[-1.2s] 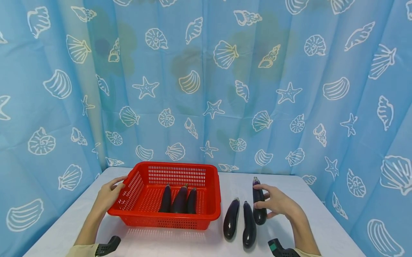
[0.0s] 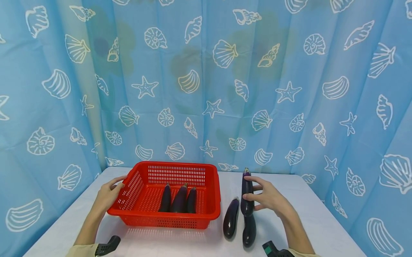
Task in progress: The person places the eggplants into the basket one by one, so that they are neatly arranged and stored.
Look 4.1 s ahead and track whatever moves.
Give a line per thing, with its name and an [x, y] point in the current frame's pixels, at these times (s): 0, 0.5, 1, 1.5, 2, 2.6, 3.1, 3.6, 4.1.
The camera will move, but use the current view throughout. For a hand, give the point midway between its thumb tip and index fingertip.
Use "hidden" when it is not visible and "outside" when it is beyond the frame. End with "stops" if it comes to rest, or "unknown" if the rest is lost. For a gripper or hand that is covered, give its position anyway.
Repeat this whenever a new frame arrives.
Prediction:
dark purple eggplant: [247, 193] [243, 194] [237, 194] [230, 196] [224, 199] [219, 198] [217, 195] [212, 193] [207, 190]
right hand: [246, 184] [242, 184] [236, 184] [229, 185] [223, 187] [219, 186] [217, 185] [211, 183] [206, 182]

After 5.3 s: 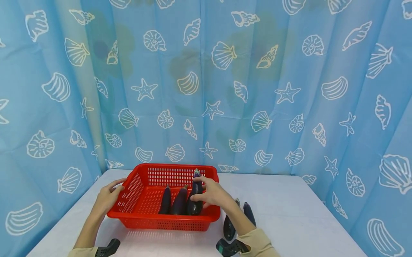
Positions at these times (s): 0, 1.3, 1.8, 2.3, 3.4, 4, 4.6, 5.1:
dark purple eggplant: [196, 193] [187, 201] [187, 203] [189, 204] [192, 205] stops
right hand: [196, 187] [188, 194] [188, 196] [189, 198] [191, 199] [195, 195] [202, 193] [212, 192]

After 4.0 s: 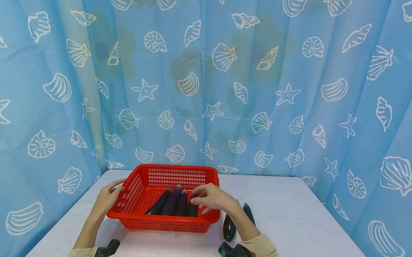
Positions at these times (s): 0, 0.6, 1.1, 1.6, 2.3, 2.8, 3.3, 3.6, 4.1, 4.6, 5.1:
left hand: [131, 181] [131, 181] [131, 181] [131, 181] [134, 181] [138, 182] [143, 177] [142, 173] [140, 172] stops
right hand: [195, 196] [202, 194] [212, 192] [218, 194] [226, 193] [230, 195] [231, 198] [231, 198] [233, 198] [235, 198] [240, 199]

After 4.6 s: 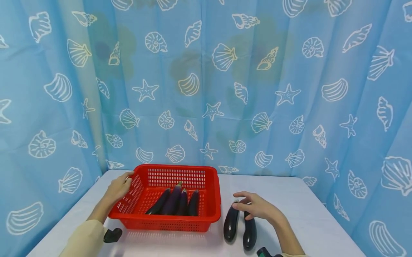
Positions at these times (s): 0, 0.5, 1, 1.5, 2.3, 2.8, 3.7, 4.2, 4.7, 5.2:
dark purple eggplant: [250, 229] [250, 229] [250, 229] [250, 229] [249, 228] [250, 228] [249, 226] [250, 223] [249, 216] [249, 211]
right hand: [235, 198] [240, 199] [242, 201] [245, 207] [247, 212] [247, 212] [247, 210] [248, 208] [248, 201] [249, 196]

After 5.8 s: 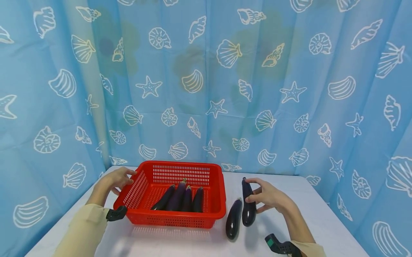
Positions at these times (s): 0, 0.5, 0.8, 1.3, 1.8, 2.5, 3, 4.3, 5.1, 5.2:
dark purple eggplant: [248, 203] [244, 196] [240, 193] [231, 192] [222, 190] [212, 190] [202, 191] [205, 197] stops
right hand: [248, 187] [243, 181] [238, 178] [230, 177] [223, 177] [213, 177] [206, 182] [221, 183] [230, 193] [231, 194]

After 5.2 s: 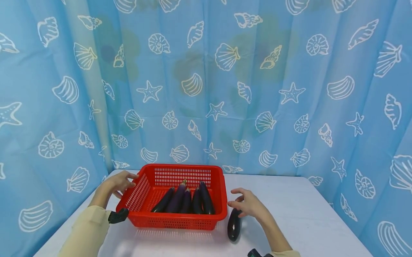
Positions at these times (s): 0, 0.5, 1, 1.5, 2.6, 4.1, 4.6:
dark purple eggplant: [234, 222] [234, 222] [234, 221] [235, 221] [240, 223] [246, 215] [247, 212]
right hand: [232, 195] [236, 199] [236, 205] [235, 207] [238, 208] [244, 202] [246, 199]

